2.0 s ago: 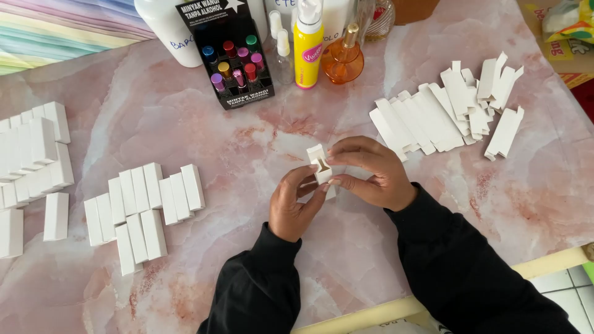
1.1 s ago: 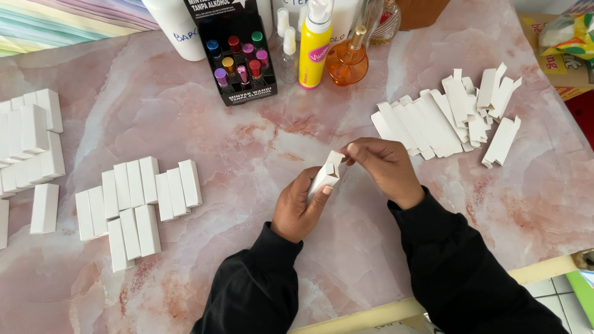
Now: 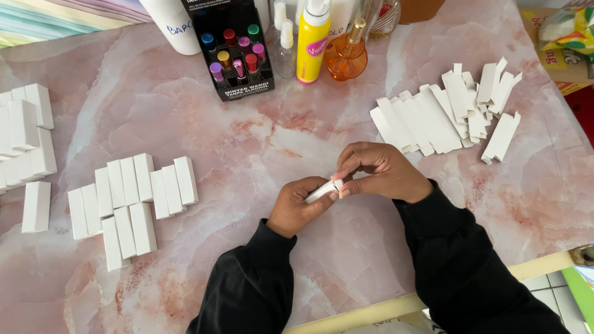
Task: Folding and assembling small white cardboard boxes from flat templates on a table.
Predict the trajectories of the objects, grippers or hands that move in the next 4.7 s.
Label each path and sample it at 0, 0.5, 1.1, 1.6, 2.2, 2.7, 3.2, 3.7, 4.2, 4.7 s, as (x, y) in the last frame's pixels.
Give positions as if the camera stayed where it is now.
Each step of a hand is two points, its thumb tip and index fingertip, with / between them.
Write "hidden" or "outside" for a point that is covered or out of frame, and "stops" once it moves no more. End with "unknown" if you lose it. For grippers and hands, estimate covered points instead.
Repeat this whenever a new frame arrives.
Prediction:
small white cardboard box: (322, 191) (321, 190) (318, 177) (318, 179) (320, 187) (322, 188) (320, 190) (320, 189) (308, 171) (321, 174)
left hand: (335, 194)/(337, 192) (334, 193)/(335, 188) (338, 183)/(329, 163) (337, 182)/(330, 166) (333, 193)/(332, 181) (338, 202)/(331, 181) (336, 201)/(331, 186) (335, 200)/(330, 186) (320, 173)/(315, 165) (330, 181)/(317, 165)
right hand: (341, 194)/(336, 179) (342, 194)/(335, 181) (339, 176)/(340, 168) (339, 174)/(336, 167) (337, 193)/(335, 179) (337, 185)/(338, 180) (338, 188)/(335, 182) (340, 184)/(336, 178) (323, 173)/(318, 155) (334, 174)/(339, 171)

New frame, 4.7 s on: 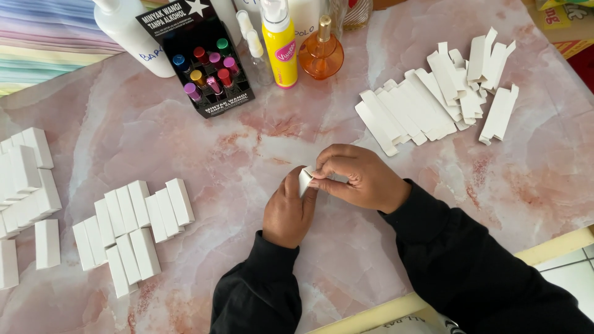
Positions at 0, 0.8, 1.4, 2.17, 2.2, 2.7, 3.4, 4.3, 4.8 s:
small white cardboard box: (305, 180) (317, 199) (303, 194) (315, 200) (316, 201) (306, 196) (303, 191) (302, 188) (291, 178)
left hand: (317, 186)/(303, 170) (337, 206)/(319, 182) (309, 202)/(291, 191) (323, 212)/(300, 213) (324, 214)/(301, 214) (307, 207)/(284, 207) (305, 201)/(284, 202) (303, 197)/(283, 197) (296, 186)/(277, 191)
right hand: (315, 181)/(319, 177) (333, 200)/(328, 194) (338, 193)/(336, 183) (339, 185)/(336, 167) (338, 182)/(337, 171) (342, 171)/(342, 166) (331, 168)/(330, 166) (326, 173)/(320, 161) (326, 156)/(326, 146)

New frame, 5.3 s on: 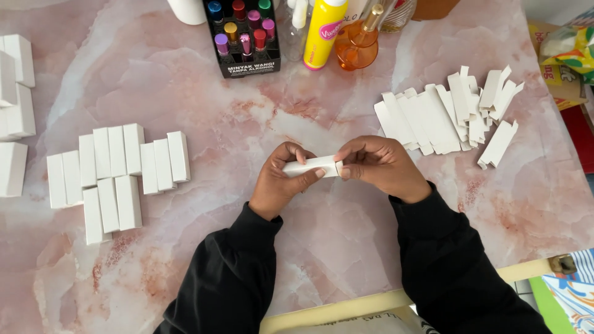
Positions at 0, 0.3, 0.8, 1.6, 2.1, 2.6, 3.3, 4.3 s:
small white cardboard box: (311, 167) (310, 169) (307, 166) (305, 155) (304, 158) (301, 157) (299, 151) (304, 152)
left hand: (323, 171)/(303, 164) (321, 173)/(305, 162) (318, 168)/(303, 156) (317, 157)/(299, 154) (315, 157)/(298, 155) (312, 153)/(296, 151) (308, 149)/(295, 146) (318, 155)/(306, 154)
right hand: (340, 173)/(336, 157) (341, 178)/(340, 162) (332, 173)/(333, 161) (331, 153)/(334, 143) (332, 161)/(334, 153) (330, 160)/(330, 155) (324, 153)/(325, 148) (327, 154)/(331, 145)

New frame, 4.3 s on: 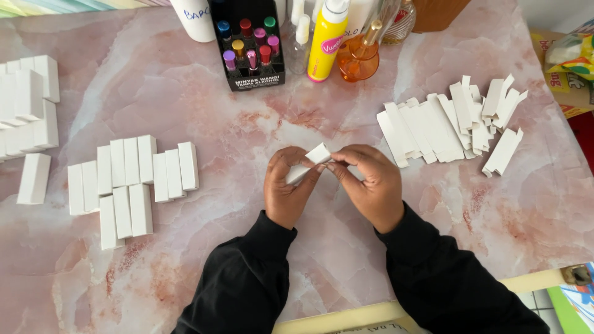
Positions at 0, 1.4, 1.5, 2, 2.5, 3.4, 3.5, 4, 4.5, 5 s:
small white cardboard box: (308, 161) (345, 151) (348, 152) (340, 154) (217, 220) (149, 206) (149, 206) (162, 203) stops
left hand: (322, 164)/(310, 163) (336, 180)/(345, 164) (333, 179)/(345, 165) (329, 177)/(338, 167) (217, 254)/(228, 240) (140, 238)/(150, 232) (144, 241)/(153, 236) (301, 194)/(292, 173) (341, 179)/(336, 159) (496, 157)/(493, 146)
right hand: (330, 163)/(333, 154) (349, 142)/(354, 124) (353, 141)/(356, 124) (346, 141)/(346, 127) (222, 202)/(214, 192) (159, 221)/(149, 209) (158, 224)/(149, 214) (327, 187)/(322, 169) (366, 187)/(364, 165) (500, 146)/(523, 130)

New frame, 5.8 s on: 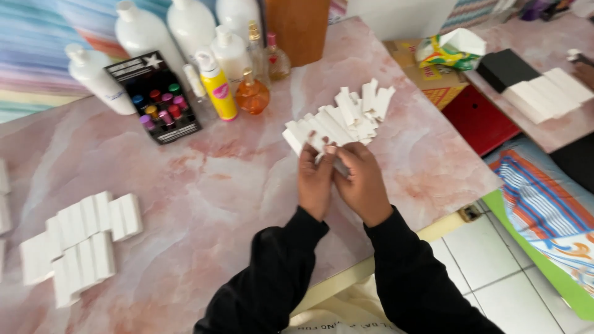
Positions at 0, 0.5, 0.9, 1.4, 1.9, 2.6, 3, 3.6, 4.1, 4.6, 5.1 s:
small white cardboard box: (322, 146) (214, 191) (218, 182) (223, 177) (232, 171) (235, 170) (237, 173) (236, 176) (239, 166) stops
left hand: (331, 147)/(321, 135) (208, 189)/(202, 175) (220, 191)/(209, 170) (207, 185)/(190, 169) (210, 186)/(203, 179) (212, 185)/(206, 190) (211, 186)/(209, 191) (207, 186)/(207, 188) (210, 187)/(204, 177) (203, 185)/(193, 171) (207, 189)/(191, 172)
right hand: (330, 167)/(325, 146) (221, 214)/(212, 180) (213, 205)/(207, 177) (223, 189)/(222, 171) (231, 178)/(231, 144) (233, 172)/(241, 158) (228, 179)/(231, 175) (225, 183)/(230, 179) (235, 163)/(234, 163) stops

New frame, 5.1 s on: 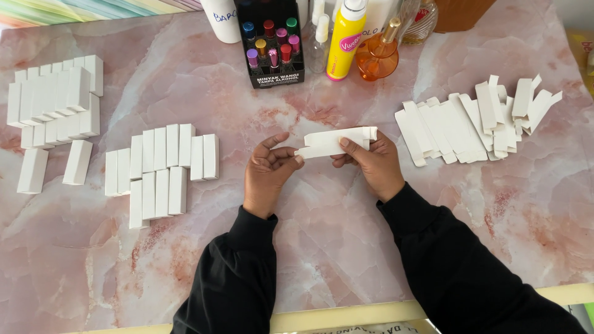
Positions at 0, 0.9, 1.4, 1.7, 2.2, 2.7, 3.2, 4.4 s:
small white cardboard box: (336, 142) (329, 143) (294, 148) (287, 156) (282, 153) (281, 157) (287, 161) (297, 156)
left hand: (301, 159)/(286, 134) (302, 161)/(288, 131) (291, 149)/(291, 141) (287, 148)/(283, 135) (290, 153)/(276, 136) (290, 155)/(276, 145) (304, 160)/(287, 147) (312, 165)/(292, 145)
right hand: (340, 138)/(343, 135) (336, 144)/(336, 140) (334, 146)/(333, 143) (326, 163)/(319, 159) (321, 163)/(320, 160) (331, 149)/(317, 151) (325, 155)/(323, 157) (323, 160)/(325, 158)

